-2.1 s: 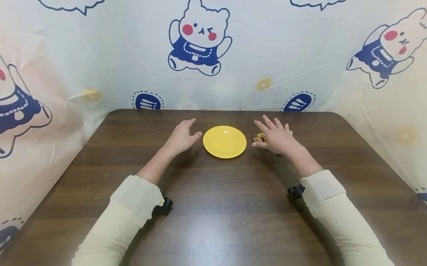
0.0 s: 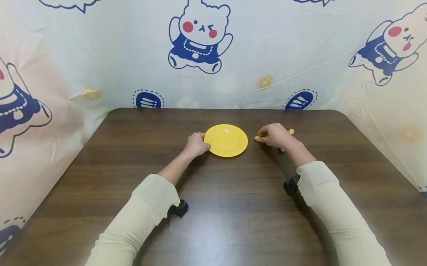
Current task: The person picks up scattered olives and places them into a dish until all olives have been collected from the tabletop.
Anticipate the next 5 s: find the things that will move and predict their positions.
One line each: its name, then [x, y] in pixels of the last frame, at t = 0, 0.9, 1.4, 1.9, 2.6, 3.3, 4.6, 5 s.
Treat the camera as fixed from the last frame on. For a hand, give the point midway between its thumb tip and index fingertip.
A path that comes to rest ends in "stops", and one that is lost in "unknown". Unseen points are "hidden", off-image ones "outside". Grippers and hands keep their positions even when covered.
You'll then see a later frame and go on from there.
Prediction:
tan olive: [258, 138] [256, 137] [247, 132] [233, 130] [216, 134] [214, 138] stops
right hand: [254, 138] [250, 137] [241, 133] [228, 130] [210, 135] [207, 139] [230, 133] [242, 130]

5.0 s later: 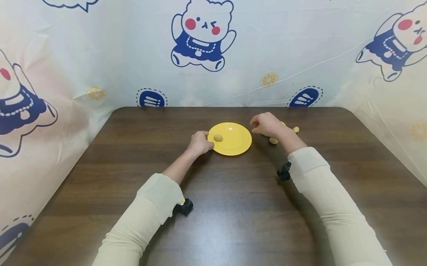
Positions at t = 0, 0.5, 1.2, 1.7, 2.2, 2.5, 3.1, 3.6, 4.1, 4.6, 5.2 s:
tan olive: [296, 129] [296, 129] [296, 129] [295, 130] [295, 130] [295, 129] [290, 126] [280, 125] [269, 125] [258, 125] [245, 126]
right hand: [246, 128] [264, 127] [286, 124] [290, 128] [290, 129] [289, 128] [284, 125] [275, 124] [264, 125] [251, 125] [240, 126]

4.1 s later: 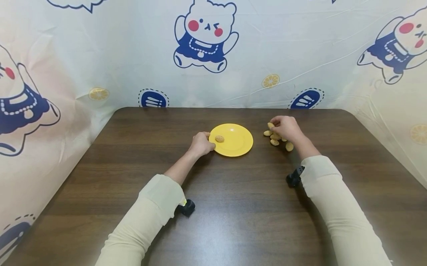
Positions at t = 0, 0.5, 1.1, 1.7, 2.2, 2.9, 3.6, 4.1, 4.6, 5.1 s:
tan olive: [271, 126] [259, 126] [247, 127] [235, 128] [227, 131] [224, 135] stops
right hand: [265, 126] [253, 126] [241, 127] [230, 129] [220, 130] [216, 135] [218, 136] [226, 131] [237, 126] [252, 122]

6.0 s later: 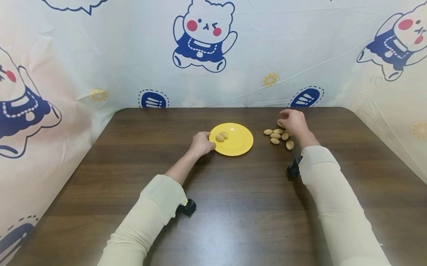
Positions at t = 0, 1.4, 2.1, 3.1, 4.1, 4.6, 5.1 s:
tan olive: [282, 125] [282, 124] [282, 123] [266, 118] [243, 121] [235, 122] [230, 126]
right hand: [273, 118] [279, 124] [278, 123] [262, 119] [238, 120] [230, 123] [225, 126]

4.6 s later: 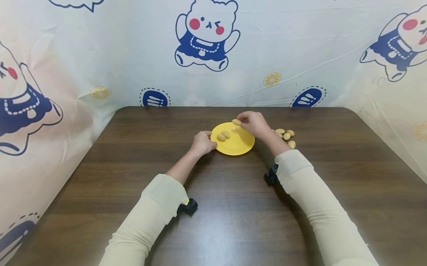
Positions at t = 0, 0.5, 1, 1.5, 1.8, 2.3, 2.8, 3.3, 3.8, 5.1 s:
tan olive: [237, 122] [232, 125] [230, 128] [232, 131] stops
right hand: [232, 123] [227, 125] [225, 127] [226, 129] [227, 129] [229, 129] [232, 129] [239, 129] [254, 128] [285, 128]

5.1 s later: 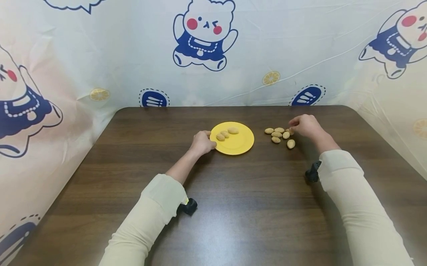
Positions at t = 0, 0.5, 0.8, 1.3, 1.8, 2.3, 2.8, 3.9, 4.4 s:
tan olive: [290, 132] [289, 131] [289, 131] [289, 130] [286, 127] [282, 127] [275, 127] [255, 126] [247, 129]
right hand: [284, 127] [283, 130] [283, 131] [282, 130] [280, 126] [276, 126] [269, 127] [248, 126] [240, 129]

